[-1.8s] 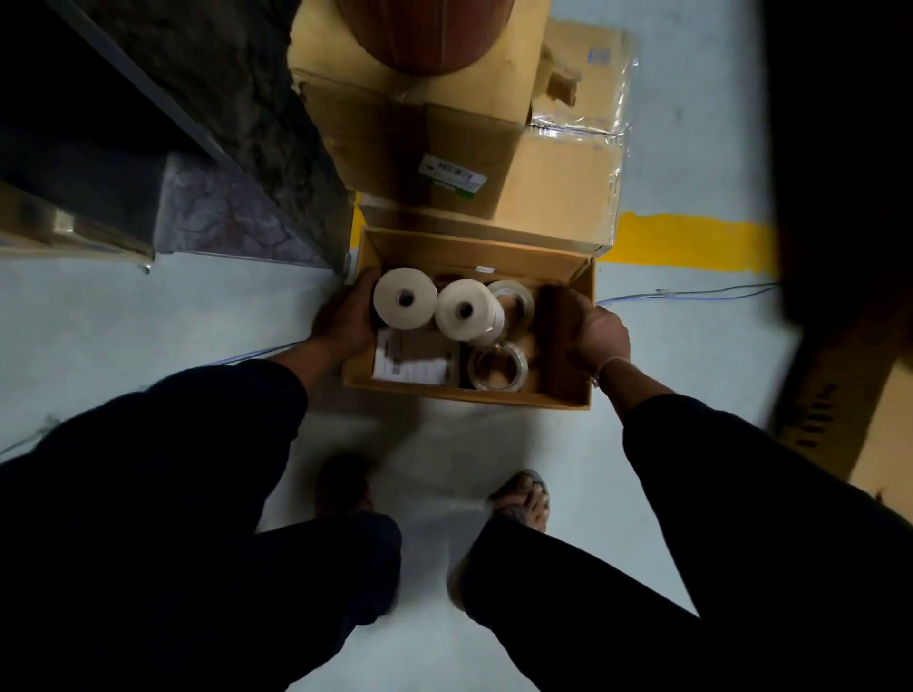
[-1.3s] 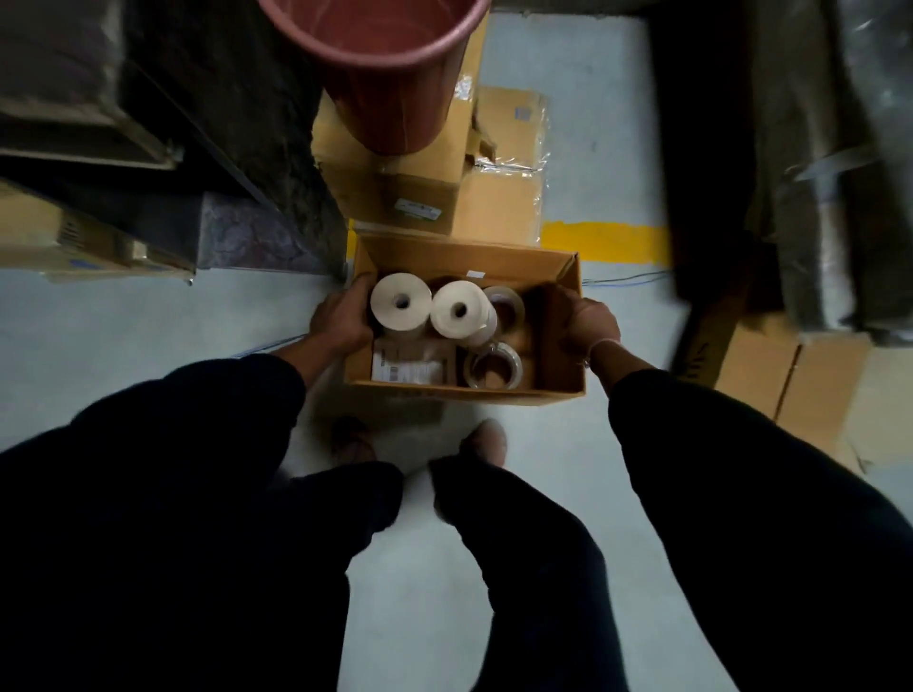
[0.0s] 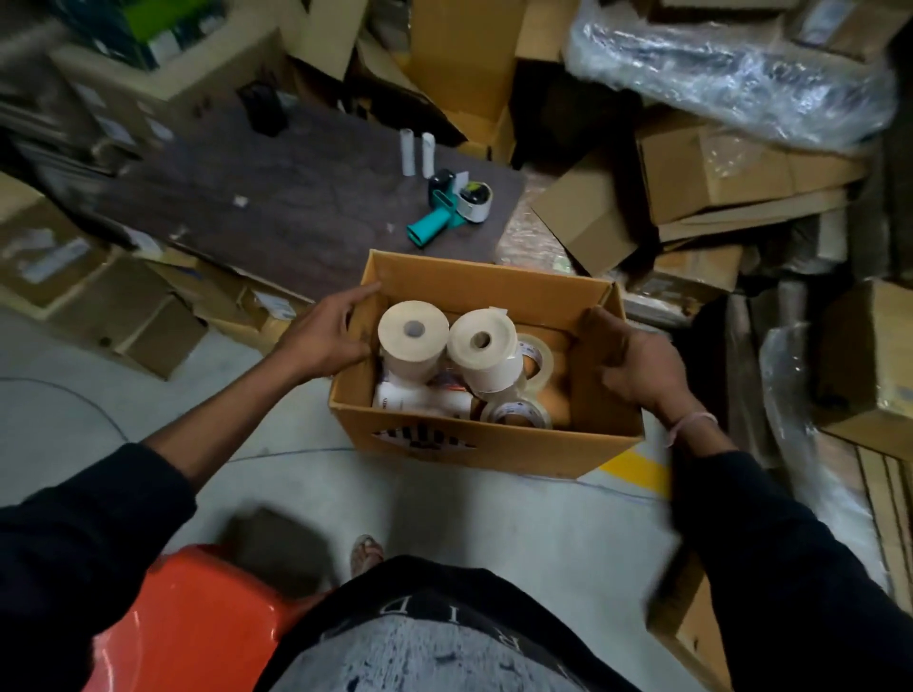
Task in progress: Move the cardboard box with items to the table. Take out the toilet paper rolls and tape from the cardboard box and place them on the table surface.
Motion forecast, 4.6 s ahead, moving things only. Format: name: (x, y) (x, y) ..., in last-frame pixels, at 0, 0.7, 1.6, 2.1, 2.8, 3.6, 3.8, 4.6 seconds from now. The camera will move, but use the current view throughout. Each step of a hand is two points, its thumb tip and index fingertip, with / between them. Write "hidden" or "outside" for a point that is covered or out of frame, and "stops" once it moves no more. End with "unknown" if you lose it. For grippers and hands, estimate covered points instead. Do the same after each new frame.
open cardboard box: (488, 365) (312, 257) (281, 177) (276, 170) (289, 177) stops
white paper roll: (412, 335) (412, 335) (412, 335) (412, 335) (265, 161) (259, 107) (233, 39) (293, 108)
white paper roll with brown core: (485, 348) (485, 348) (485, 348) (485, 348) (302, 181) (316, 137) (307, 78) (342, 125)
left hand: (372, 349)/(377, 279) (218, 218)/(213, 178) (196, 144)/(210, 110) (209, 146)/(224, 107) (238, 176)/(267, 141) (226, 110)/(261, 68) (210, 51)/(245, 8) (292, 129)/(308, 98)
right hand: (602, 372)/(597, 307) (410, 257)/(417, 209) (350, 188)/(370, 147) (320, 170)/(349, 131) (269, 186)/(297, 144) (252, 119)/(296, 85) (254, 70)/(295, 32) (316, 129)/(358, 113)

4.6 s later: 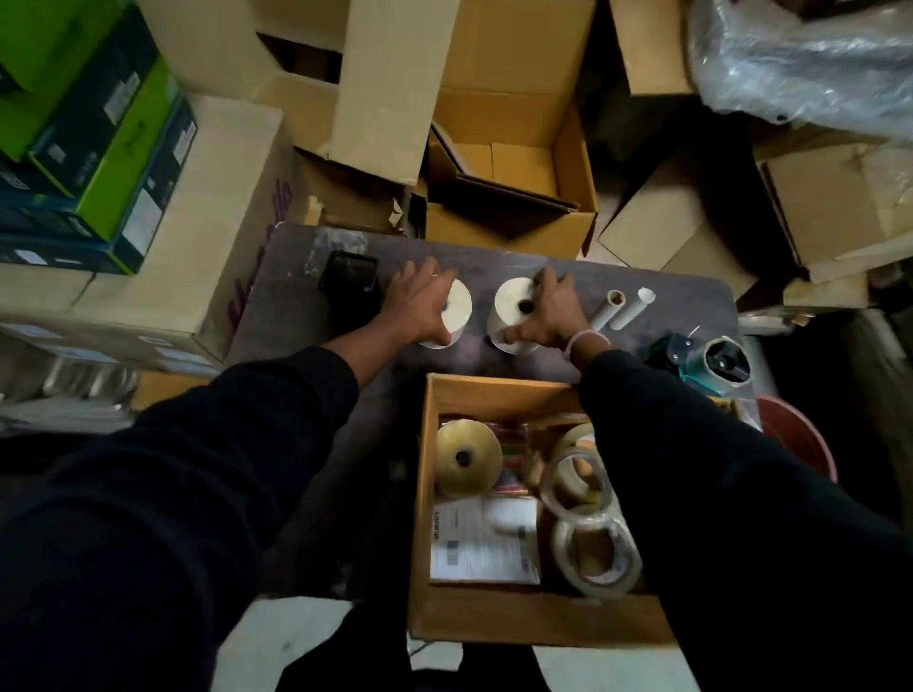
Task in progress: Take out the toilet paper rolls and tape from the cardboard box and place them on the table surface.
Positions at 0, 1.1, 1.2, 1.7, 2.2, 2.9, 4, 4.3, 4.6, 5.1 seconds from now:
yellowish paper roll: (466, 458) (466, 458) (466, 458) (476, 473) (529, 493) (504, 299) (480, 290) stops
clear tape roll with loose end: (576, 484) (576, 484) (576, 484) (581, 490) (601, 482) (620, 490) (620, 490) (620, 490) (604, 480) (614, 485)
left hand: (449, 342)/(449, 278) (530, 386)/(535, 368) (541, 432)/(547, 423) (457, 522)/(502, 436) (517, 543)/(540, 462) (513, 360)/(511, 235) (512, 326)/(509, 267) (540, 380)/(546, 375) (543, 466)/(544, 458) (602, 480)/(580, 487)
right hand: (495, 338)/(535, 283) (586, 398)/(575, 389) (589, 461)/(578, 443) (578, 552)/(572, 448) (608, 527)/(599, 425) (611, 407)/(600, 387) (566, 370)/(565, 385) (619, 410)/(610, 405) (602, 516)/(598, 435) (628, 518)/(627, 467)

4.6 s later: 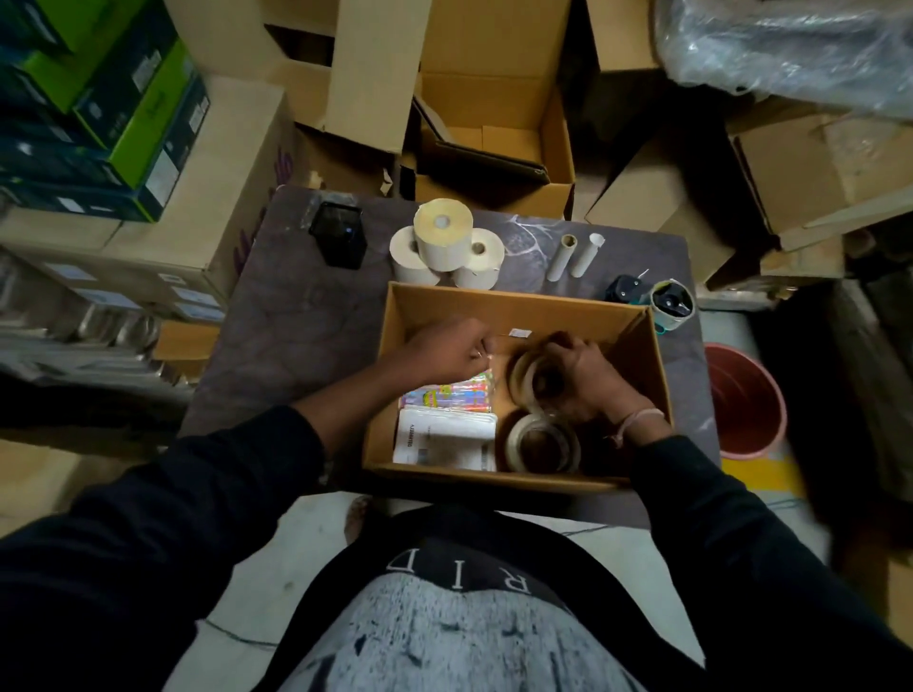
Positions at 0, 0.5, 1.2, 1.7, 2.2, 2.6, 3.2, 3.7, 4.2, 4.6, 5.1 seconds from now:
clear tape roll with loose end: (542, 381) (551, 386) (611, 372) (613, 347) (596, 338) (595, 338) (626, 305) (512, 259) (319, 223) (300, 251) (289, 292)
clear tape roll: (542, 371) (542, 371) (542, 371) (551, 378) (505, 366) (543, 403) (528, 325) (397, 217) (267, 257) (296, 297) (302, 295)
clear tape roll: (542, 445) (542, 445) (542, 445) (526, 443) (494, 433) (472, 422) (457, 390) (361, 311) (257, 328) (277, 355) (278, 359)
left hand: (484, 360)/(487, 356) (542, 382)/(521, 386) (537, 436)/(526, 400) (528, 420)/(538, 400) (491, 403)/(494, 379) (496, 393)/(503, 402) (482, 360)/(516, 338) (374, 285)/(386, 238) (262, 305)/(267, 264) (281, 332)/(287, 315) (261, 336)/(259, 299)
right hand: (539, 408)/(542, 348) (562, 412)/(567, 376) (627, 333)/(627, 321) (634, 344)/(617, 329) (618, 344)/(601, 333) (618, 342)/(602, 327) (631, 318)/(621, 310) (521, 269)/(514, 258) (343, 238)/(337, 235) (341, 262)/(332, 253) (320, 273)/(324, 267)

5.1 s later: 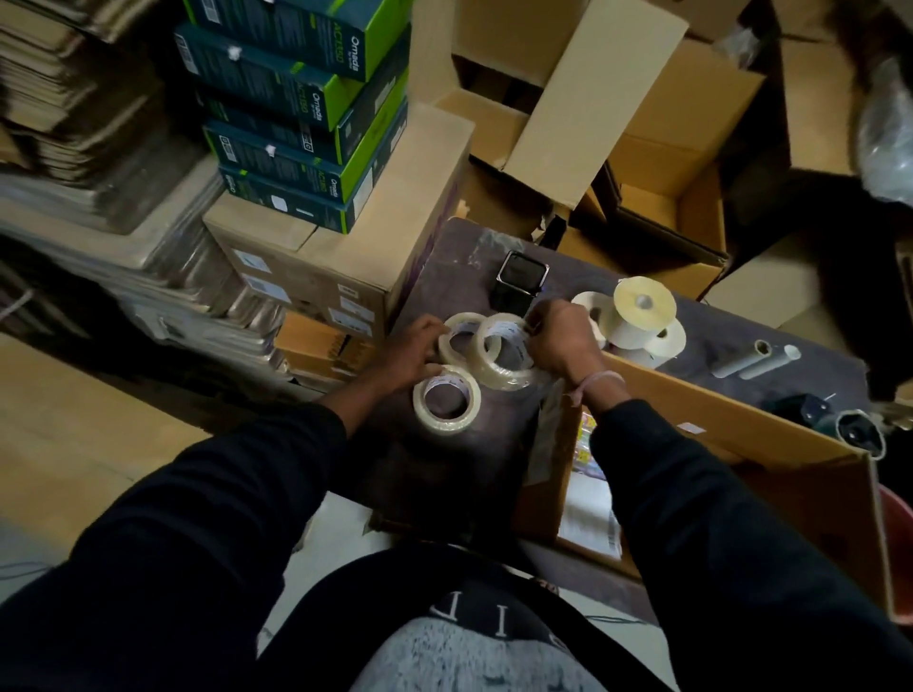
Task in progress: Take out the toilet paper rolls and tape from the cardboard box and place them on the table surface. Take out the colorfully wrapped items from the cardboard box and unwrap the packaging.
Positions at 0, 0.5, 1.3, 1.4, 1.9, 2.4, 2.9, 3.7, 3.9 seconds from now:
clear tape roll with loose end: (504, 351) (464, 358) stops
colorful plastic pen packet: (588, 428) (588, 428) (588, 428) (592, 434) (590, 436) (576, 425) (596, 445) (693, 436) (679, 406)
left hand: (439, 376)/(442, 337) (405, 352)/(408, 335) (654, 383)/(663, 374) (668, 408)/(675, 402) (656, 406)/(662, 400) (646, 400)/(655, 390) (634, 431)/(637, 409) (700, 456)/(697, 435) (682, 428)/(683, 407)
right hand: (533, 336)/(532, 329) (489, 348)/(493, 345) (646, 475)/(633, 458) (635, 486)/(627, 466) (614, 480)/(619, 475) (614, 449)/(613, 457) (642, 460)/(634, 459) (793, 453)/(768, 440) (789, 432)/(775, 419)

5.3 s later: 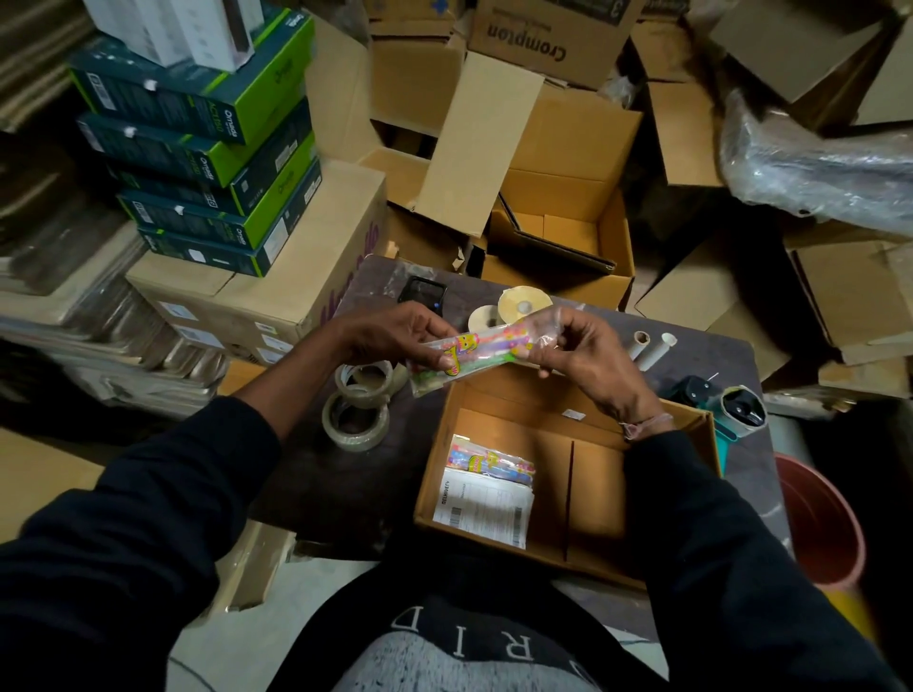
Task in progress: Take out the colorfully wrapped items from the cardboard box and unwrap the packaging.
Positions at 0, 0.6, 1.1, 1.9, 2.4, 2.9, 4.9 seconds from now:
colorful plastic pen packet: (482, 351) (468, 350) (455, 351) (377, 337) (325, 332) (334, 331) (500, 436)
bunch of colorful pens: hidden hidden hidden (470, 314) (433, 273) (420, 292) (434, 296)
left hand: (448, 369)/(465, 360) (429, 369)/(440, 359) (416, 367)/(427, 355) (355, 355)/(363, 346) (321, 353)/(318, 346) (327, 349)/(325, 339) (513, 383)/(516, 371)
right hand: (525, 351)/(525, 335) (514, 350)/(507, 333) (508, 356)/(507, 348) (497, 314)/(496, 301) (460, 265)/(458, 256) (435, 268)/(438, 267) (535, 446)/(532, 445)

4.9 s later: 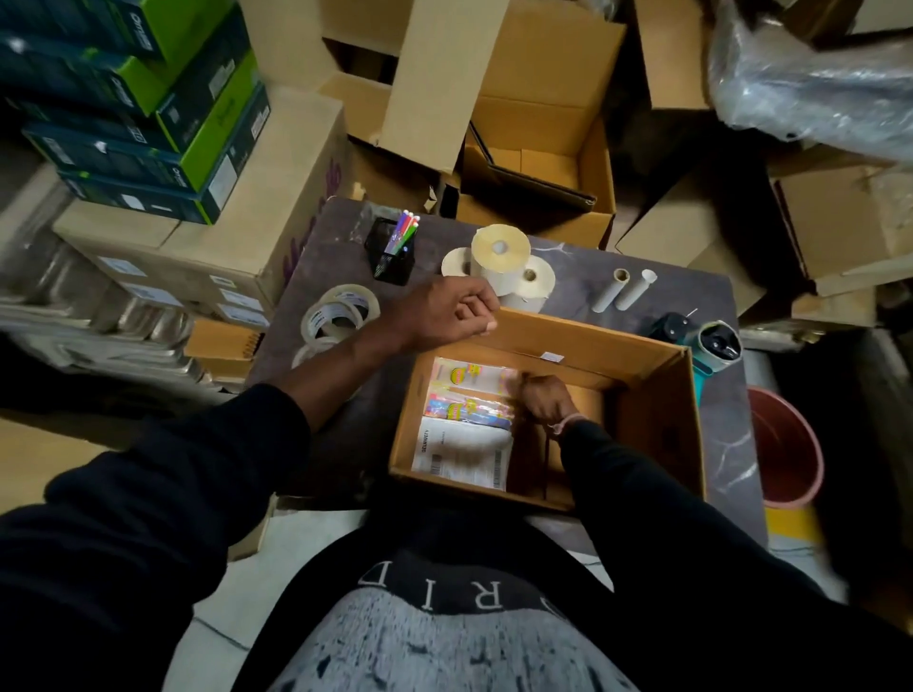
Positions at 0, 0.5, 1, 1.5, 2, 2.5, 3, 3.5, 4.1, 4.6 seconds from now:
colorful plastic pen packet, blue and pink: (469, 410) (470, 410) (479, 413) (517, 395) (505, 331) (462, 306) (449, 289) stops
left hand: (488, 326)/(490, 314) (482, 337)/(484, 322) (484, 343)/(488, 326) (490, 376)/(505, 344) (480, 360)/(489, 348) (444, 337)/(451, 322) (428, 325)/(440, 317) (414, 326)/(430, 315) (411, 306)/(408, 295) (396, 316)/(400, 298)
right hand: (514, 391)/(511, 390) (504, 428)/(517, 417) (516, 439)/(511, 422) (559, 398)/(549, 377) (567, 307)/(563, 291) (546, 255)/(536, 279) (501, 277)/(498, 251) (494, 294)/(492, 268) (497, 299)/(489, 276) (500, 308)/(495, 288)

